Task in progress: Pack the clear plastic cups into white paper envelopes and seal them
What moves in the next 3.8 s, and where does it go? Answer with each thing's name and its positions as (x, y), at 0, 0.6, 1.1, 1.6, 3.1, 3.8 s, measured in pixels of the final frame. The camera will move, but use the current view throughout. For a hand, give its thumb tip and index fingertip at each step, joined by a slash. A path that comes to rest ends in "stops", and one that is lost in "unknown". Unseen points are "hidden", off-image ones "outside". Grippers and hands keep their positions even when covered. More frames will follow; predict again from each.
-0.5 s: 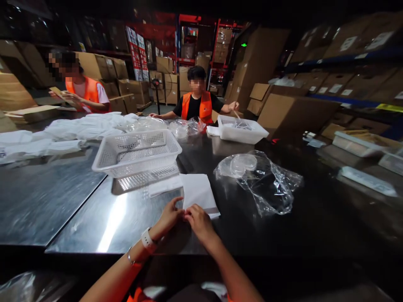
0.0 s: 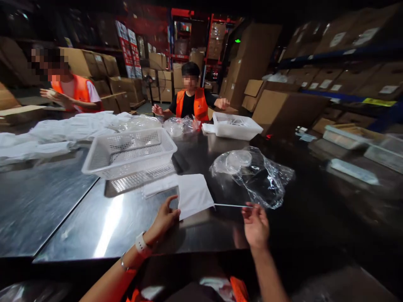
white paper envelope: (195, 195) (203, 205) (200, 210) (200, 204) (195, 206) (187, 221)
left hand: (182, 208)/(177, 197) (199, 194)/(206, 190) (204, 196)/(211, 190) (185, 205)/(200, 197) (172, 195)/(169, 204) (165, 220)/(166, 235)
right hand: (255, 207)/(247, 211) (236, 228)/(234, 221) (211, 222)/(211, 228) (226, 211)/(218, 202) unknown

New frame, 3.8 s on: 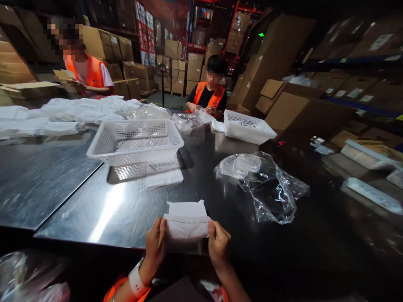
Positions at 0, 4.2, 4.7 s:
left hand: (164, 218)/(164, 232) (186, 198)/(189, 204) (185, 201)/(189, 208)
right hand: (210, 222)/(204, 228) (247, 162)/(247, 167) (240, 170)/(240, 167)

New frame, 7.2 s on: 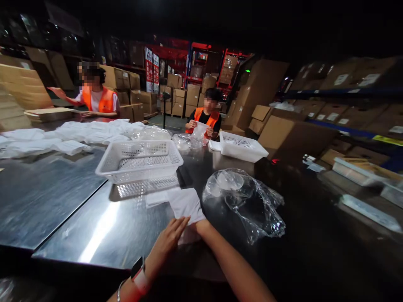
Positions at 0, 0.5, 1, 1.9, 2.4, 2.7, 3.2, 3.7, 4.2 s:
white paper envelope: (188, 213) (186, 217) (187, 220) (190, 221) (188, 222) (191, 225) (192, 222) (190, 232) (186, 232)
left hand: (172, 235)/(189, 217) (171, 226)/(165, 232) (172, 229)/(168, 232) (178, 234)/(172, 240) (173, 234)/(164, 243) (160, 246)/(161, 250) (176, 226)/(188, 228) (176, 220)/(182, 226) (175, 214)/(179, 216)

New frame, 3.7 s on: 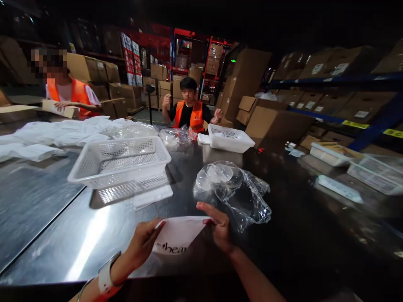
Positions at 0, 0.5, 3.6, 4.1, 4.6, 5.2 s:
white paper envelope: hidden hidden hidden (157, 195) (157, 207) (160, 225)
clear plastic cup: hidden hidden hidden (215, 177) (231, 174) (207, 210)
left hand: (164, 223)/(172, 228) (163, 218)/(169, 217) (151, 195)/(155, 194) (153, 193)/(153, 199) (153, 205)/(164, 201) (153, 251)/(158, 250)
right hand: (203, 222)/(198, 206) (200, 220)/(191, 218) (218, 222)/(216, 215) (216, 171)/(217, 173) (233, 180)/(224, 178) (212, 220)/(201, 219)

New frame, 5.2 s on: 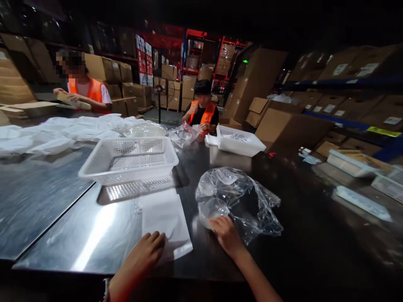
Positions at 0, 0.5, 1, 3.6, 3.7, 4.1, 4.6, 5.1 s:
white paper envelope: (165, 224) (168, 221) (165, 220) (185, 224) (186, 224) (181, 223) (185, 231) (184, 233)
clear plastic cup: (213, 213) (209, 232) (213, 243) hidden hidden hidden hidden hidden
left hand: (157, 249)/(162, 249) (158, 247)/(169, 241) (156, 246)/(167, 242) unknown
right hand: (218, 224)/(206, 222) (219, 211)/(217, 222) (189, 258)/(195, 238) (168, 247)/(166, 255) (169, 247)/(166, 256) (230, 246)/(226, 252) unknown

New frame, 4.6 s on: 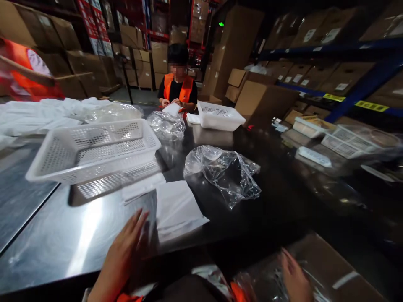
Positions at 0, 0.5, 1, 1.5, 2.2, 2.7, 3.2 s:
white paper envelope: (179, 210) (178, 212) (184, 223) (182, 215) (183, 216) (181, 221) (149, 213)
left hand: (145, 233)/(150, 216) (162, 219)/(184, 212) (163, 235)/(181, 230) (160, 223)/(159, 238) (162, 218)/(161, 230) (168, 214)/(167, 212) (139, 217)/(149, 197)

